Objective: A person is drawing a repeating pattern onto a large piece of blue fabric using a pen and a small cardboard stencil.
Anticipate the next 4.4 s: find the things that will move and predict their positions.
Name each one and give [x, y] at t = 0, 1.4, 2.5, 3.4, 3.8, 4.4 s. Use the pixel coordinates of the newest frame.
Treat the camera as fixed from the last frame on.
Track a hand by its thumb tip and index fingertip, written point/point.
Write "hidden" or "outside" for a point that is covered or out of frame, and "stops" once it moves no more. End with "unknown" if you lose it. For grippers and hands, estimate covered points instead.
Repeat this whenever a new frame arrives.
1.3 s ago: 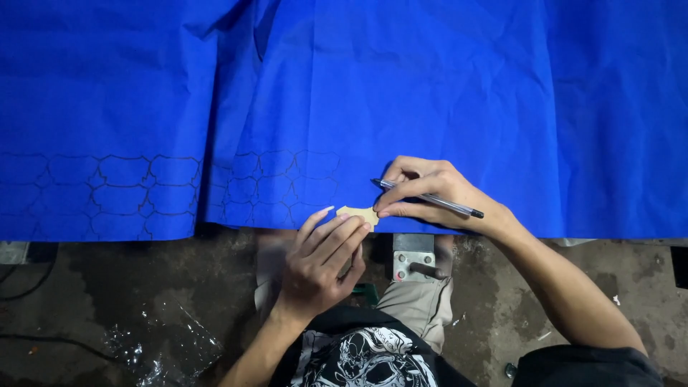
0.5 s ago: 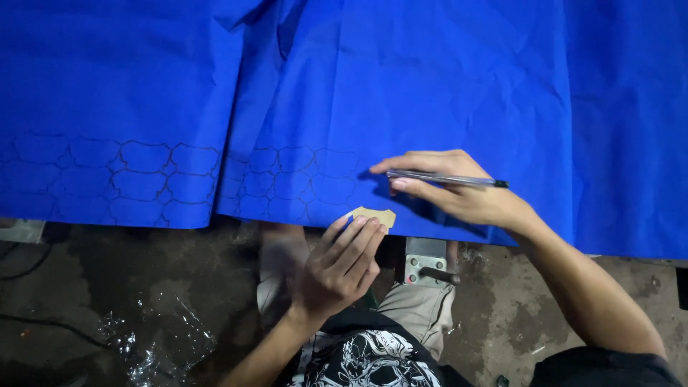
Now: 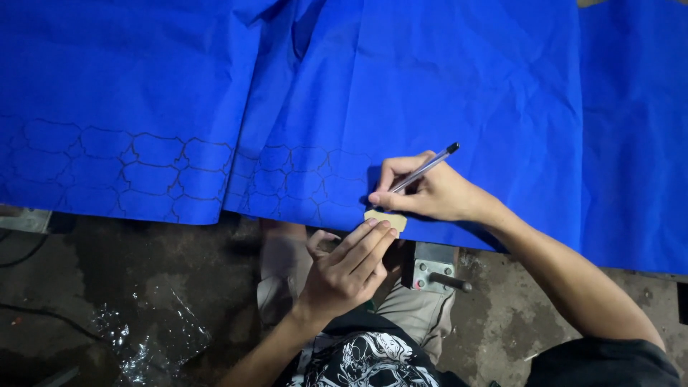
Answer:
clear ballpoint pen with black end: [414, 176] [417, 179] [457, 224] [470, 203] [436, 224] [479, 219]
left hand: [374, 248]/[396, 233] [375, 252]/[396, 234] [384, 209]/[384, 198] [386, 236]/[390, 184] [379, 226]/[403, 183] [389, 234]/[391, 220]
right hand: [371, 203]/[380, 202] [371, 205]/[390, 205] [407, 230]/[411, 226] [409, 222]/[390, 212] [378, 242]/[379, 234] [425, 206]/[416, 203]

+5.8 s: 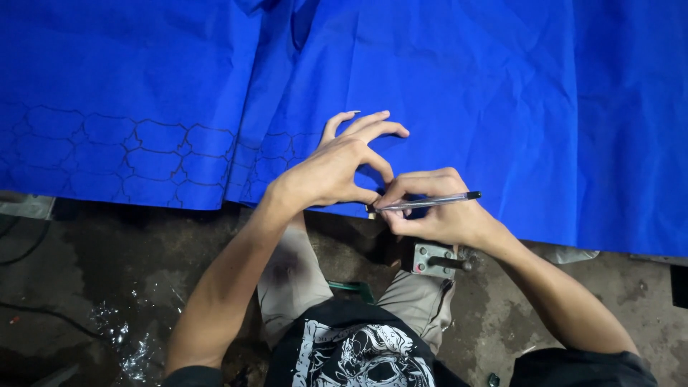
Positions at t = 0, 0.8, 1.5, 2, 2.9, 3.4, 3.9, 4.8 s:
clear ballpoint pen with black end: [425, 202] [424, 206] [422, 202] [421, 203] [425, 202] [426, 205] [500, 158] [458, 181]
small tan cardboard stencil: [381, 209] [382, 210] [383, 210] [383, 210] [383, 210] [383, 209] [384, 176] [395, 175]
left hand: [380, 209]/[387, 193] [381, 210]/[388, 194] [381, 209]/[386, 195] [381, 210]/[386, 195] [381, 211]/[384, 195] [380, 210]/[384, 195] [387, 176]/[389, 173] [395, 172]/[399, 172]
right hand: [380, 215]/[380, 211] [378, 216]/[381, 216] [380, 217]/[380, 214] [380, 222]/[381, 220] [379, 218]/[381, 216] [380, 221]/[382, 219] [443, 154]/[443, 149] [412, 174]/[411, 159]

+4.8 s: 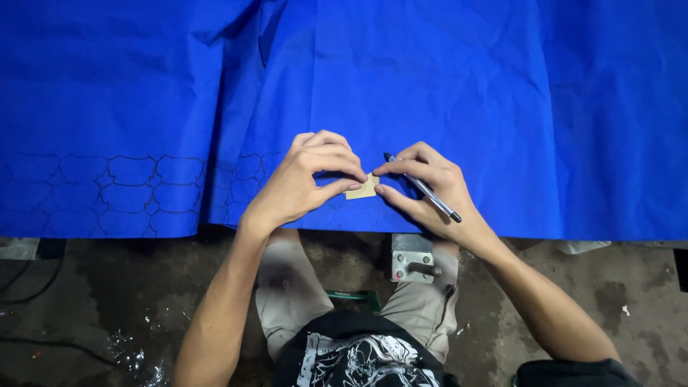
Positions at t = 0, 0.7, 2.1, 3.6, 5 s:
left hand: [361, 184]/[365, 184] [360, 182]/[362, 178] [354, 183]/[353, 174] [351, 184]/[351, 177] [349, 169]/[353, 144]

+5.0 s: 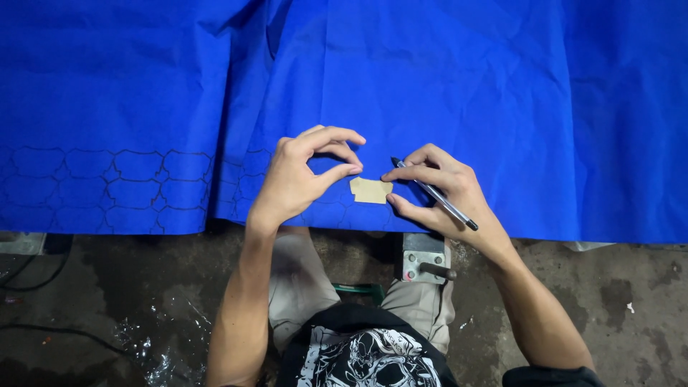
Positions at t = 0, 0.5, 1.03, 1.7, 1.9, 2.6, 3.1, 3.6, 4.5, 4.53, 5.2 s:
clear ballpoint pen with black end: [434, 193] [434, 194] [434, 195] [434, 196] [433, 195] [464, 176] [450, 190] [450, 193] stops
left hand: [362, 169]/[367, 143] [368, 176]/[371, 146] [369, 188]/[374, 156] [370, 189]/[374, 158] [367, 189]/[371, 171] [368, 188]/[370, 191] [354, 194]/[369, 194] [367, 200]/[367, 197] [371, 192]/[373, 192] stops
right hand: [388, 195]/[386, 180] [388, 196]/[386, 179] [388, 197]/[386, 180] [388, 196]/[387, 180] [388, 196]/[388, 180] [425, 157]/[404, 140] [403, 199]/[404, 189] [401, 201]/[403, 192] [397, 201]/[397, 199] stops

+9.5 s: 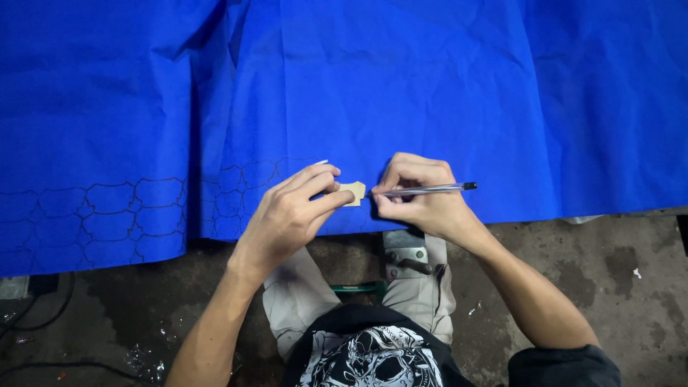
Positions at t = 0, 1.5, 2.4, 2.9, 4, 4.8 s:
clear ballpoint pen with black end: [423, 190] [423, 193] [422, 196] [420, 198] [421, 197] [433, 174]
right hand: [367, 195]/[378, 196] [367, 193]/[381, 198] [366, 193]/[386, 199] [365, 200]/[383, 205] [366, 195]/[384, 200] [385, 176]/[383, 171]

